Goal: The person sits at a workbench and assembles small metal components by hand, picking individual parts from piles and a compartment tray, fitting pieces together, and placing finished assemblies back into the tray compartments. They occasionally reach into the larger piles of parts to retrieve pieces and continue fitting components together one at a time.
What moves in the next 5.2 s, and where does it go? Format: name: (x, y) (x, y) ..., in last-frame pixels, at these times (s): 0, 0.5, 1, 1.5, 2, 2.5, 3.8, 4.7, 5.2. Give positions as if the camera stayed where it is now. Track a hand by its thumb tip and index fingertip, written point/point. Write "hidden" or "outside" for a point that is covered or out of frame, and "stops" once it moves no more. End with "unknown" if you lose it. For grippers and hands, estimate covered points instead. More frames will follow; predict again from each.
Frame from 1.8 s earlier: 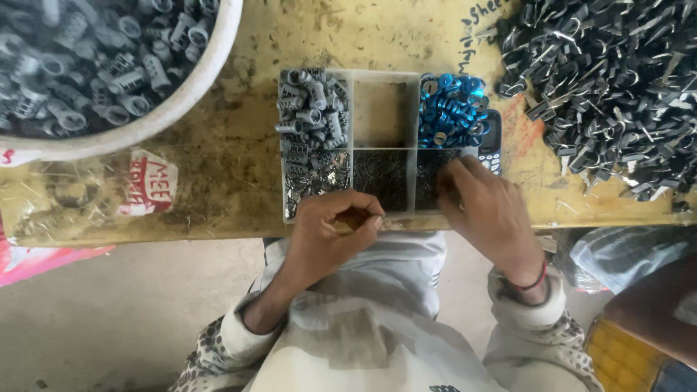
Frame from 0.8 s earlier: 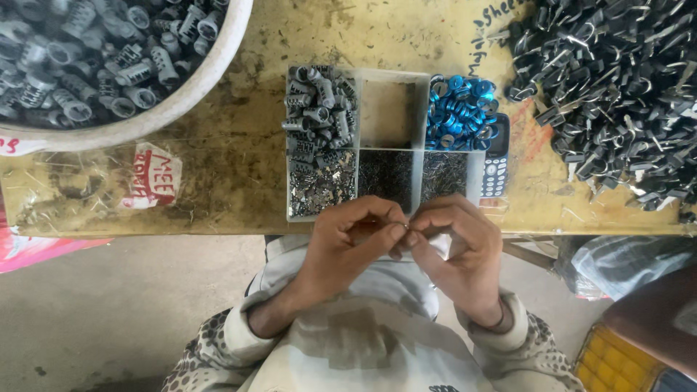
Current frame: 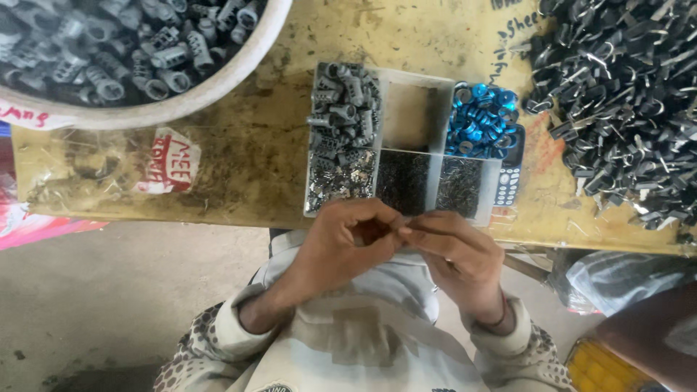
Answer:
blue metal cap: hidden hidden hidden hidden hidden (427, 225) (420, 230) (403, 242) (413, 239)
left hand: (397, 244)/(402, 236) (378, 256)/(381, 253) (389, 243)/(382, 240) (402, 253)/(395, 229) (402, 257)/(409, 244) (397, 247)/(409, 232) (404, 259)/(414, 240) (405, 247)/(415, 230) (414, 244)/(425, 229)
right hand: (411, 241)/(411, 234) (368, 173)/(369, 154) (407, 233)/(403, 216) (416, 236)/(415, 217) (464, 135)/(479, 118) (439, 245)/(430, 216) (432, 241)/(438, 230) (553, 138)/(565, 121) (625, 164)/(616, 166)

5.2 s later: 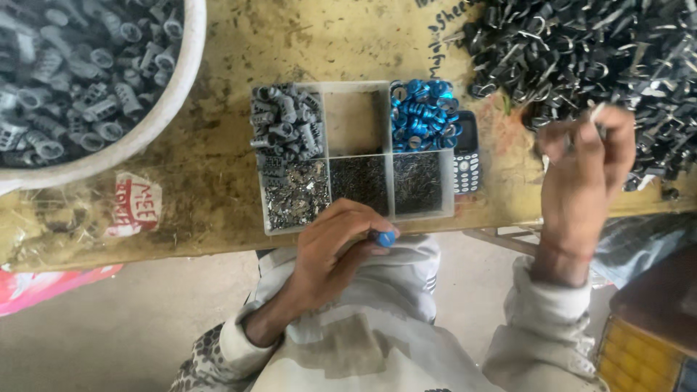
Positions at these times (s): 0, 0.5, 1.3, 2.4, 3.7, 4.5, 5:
grey lock cylinder: (377, 236) (422, 210) (503, 163) stops
blue metal cap: (386, 238) (430, 214) (512, 170) stops
black-headed keys on a ring: (588, 125) (400, 234) (518, 188) stops
left hand: (382, 243)/(386, 227) (377, 254)/(385, 232) (312, 208)/(306, 209) (357, 218)/(357, 193) (359, 218)/(361, 203) (359, 214)/(362, 205) (365, 227)/(364, 218)
right hand: (571, 130)/(563, 133) (413, 242)/(402, 212) (435, 193)/(428, 180) (383, 203)/(381, 197) (391, 213)/(384, 187) (417, 193)/(418, 187) (435, 195)/(436, 184)

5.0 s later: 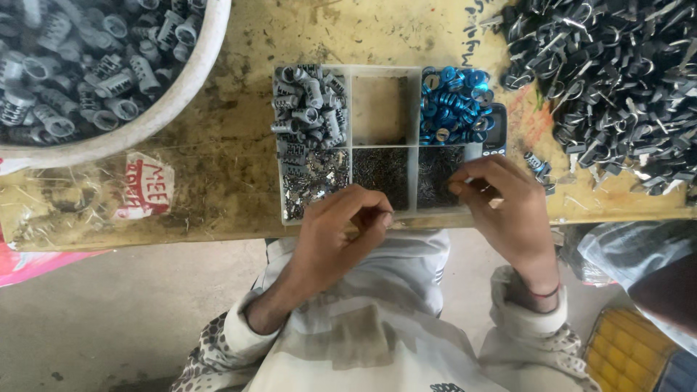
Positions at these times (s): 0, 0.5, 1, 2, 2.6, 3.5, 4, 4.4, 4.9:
grey lock cylinder: hidden hidden hidden (378, 226) (379, 234) (382, 226) (395, 227) (396, 225) (403, 222)
blue metal cap: hidden hidden hidden hidden hidden hidden hidden (480, 109) (418, 216)
left hand: (383, 220)/(383, 211) (381, 225)/(385, 215) (374, 248)/(379, 239) (365, 233)/(360, 232) (372, 247)/(362, 249) (386, 245)/(383, 219) (388, 234)/(395, 219) (391, 233)/(397, 222) (388, 244)/(395, 230)
right hand: (456, 190)/(458, 179) (404, 225)/(408, 215) (392, 244)/(388, 231) (395, 217)/(383, 210) (402, 230)/(385, 228) (389, 242)/(391, 211) (439, 88)/(442, 69) (484, 110)/(474, 92) (423, 230)/(412, 205)

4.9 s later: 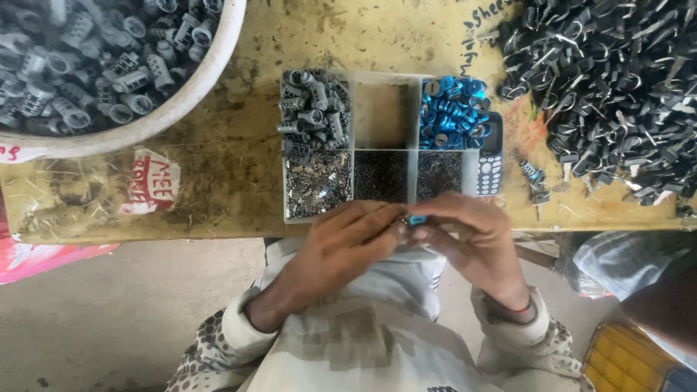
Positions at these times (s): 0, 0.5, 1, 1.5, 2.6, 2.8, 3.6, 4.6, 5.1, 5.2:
grey lock cylinder: (529, 170) (529, 170) (529, 170) (474, 184) (414, 210) (424, 202) hidden hidden hidden hidden
blue metal cap: (537, 177) (537, 177) (537, 177) hidden (409, 219) (424, 210) hidden hidden hidden hidden
black-headed keys on a ring: (539, 195) (539, 195) (539, 195) (490, 228) (435, 237) (443, 234) hidden hidden hidden hidden
grey lock cylinder: (402, 224) (398, 235) (388, 244) (406, 246) (399, 247) hidden hidden hidden hidden hidden
blue metal cap: (416, 220) (401, 234) (396, 248) (414, 248) (408, 246) hidden hidden hidden hidden hidden
left hand: (386, 246)/(394, 232) (381, 256)/(386, 244) (393, 256)/(396, 234) (405, 253)/(413, 232) (403, 259)/(407, 231) (401, 250)/(405, 228) (334, 211)/(331, 201) (341, 207)/(341, 192) (390, 216)/(393, 199) (390, 215)/(394, 202)
right hand: (421, 234)/(411, 209) (409, 239)/(410, 200) (490, 203)/(503, 190) (487, 241)/(514, 227) (424, 249)/(458, 240) (428, 234)/(460, 231) (439, 181)/(436, 168) (400, 186)/(400, 186) (408, 205)/(393, 207) (407, 207)/(392, 209)

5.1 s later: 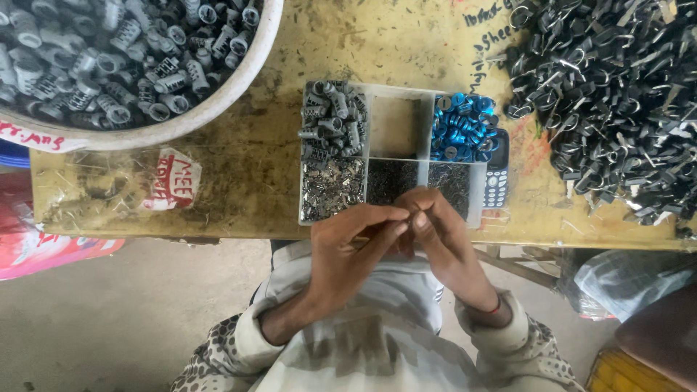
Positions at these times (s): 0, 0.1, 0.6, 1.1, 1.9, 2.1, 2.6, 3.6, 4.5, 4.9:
left hand: (400, 225)/(404, 208) (400, 224)/(405, 211) (395, 231)/(396, 217) (392, 236)/(397, 226) (400, 238)/(406, 233) (395, 243)/(399, 236) (395, 245)/(395, 236) (376, 263)/(378, 258) (383, 250)/(378, 248) (386, 256)/(376, 255)
right hand: (418, 215)/(402, 216) (417, 217)/(402, 218) (413, 223)/(421, 218) (453, 205)/(454, 200) (417, 242)/(421, 232) (417, 247)/(418, 237) (414, 243)/(414, 237) (339, 167)/(345, 147) (400, 242)/(394, 226) (412, 247)/(398, 235)

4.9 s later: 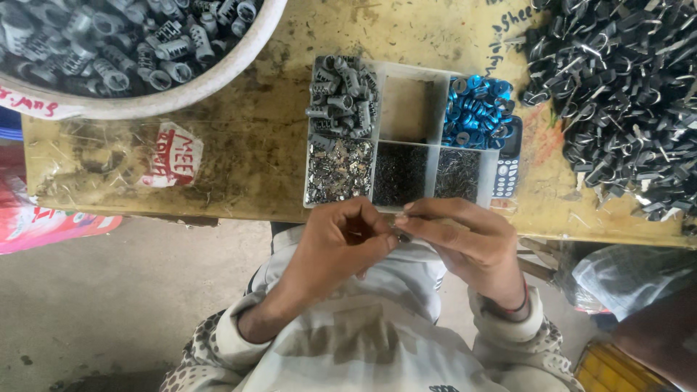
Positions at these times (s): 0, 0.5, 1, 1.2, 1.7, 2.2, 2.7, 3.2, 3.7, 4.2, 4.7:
grey lock cylinder: (400, 233) (401, 220) (408, 225) (419, 224) (416, 231) (428, 233) (413, 224) (413, 224) (427, 251) (414, 233) (546, 154)
blue metal cap: hidden hidden hidden (447, 213) (417, 231) (436, 236) (421, 227) (419, 225) (434, 252) (433, 239) (549, 168)
black-headed keys on a ring: hidden hidden hidden hidden hidden hidden (614, 115) (439, 226) (449, 250) (449, 253) (555, 182)
left hand: (391, 242)/(381, 241) (404, 235)/(403, 212) (401, 232)/(404, 223) (404, 233)/(419, 225) (399, 246)/(420, 225) (428, 237)/(439, 220) (415, 229)/(423, 214) (408, 229)/(421, 209) (418, 262)/(438, 237) (425, 241)/(433, 199) (350, 191)/(345, 188)
right hand: (418, 234)/(405, 222) (394, 236)/(403, 208) (505, 154)/(505, 149) (456, 220)/(453, 197) (427, 235)/(430, 211) (466, 236)/(460, 189) (640, 122)/(638, 126) (444, 228)/(455, 206) (404, 304)/(452, 206) (424, 280)/(438, 201) (486, 187)/(482, 172)

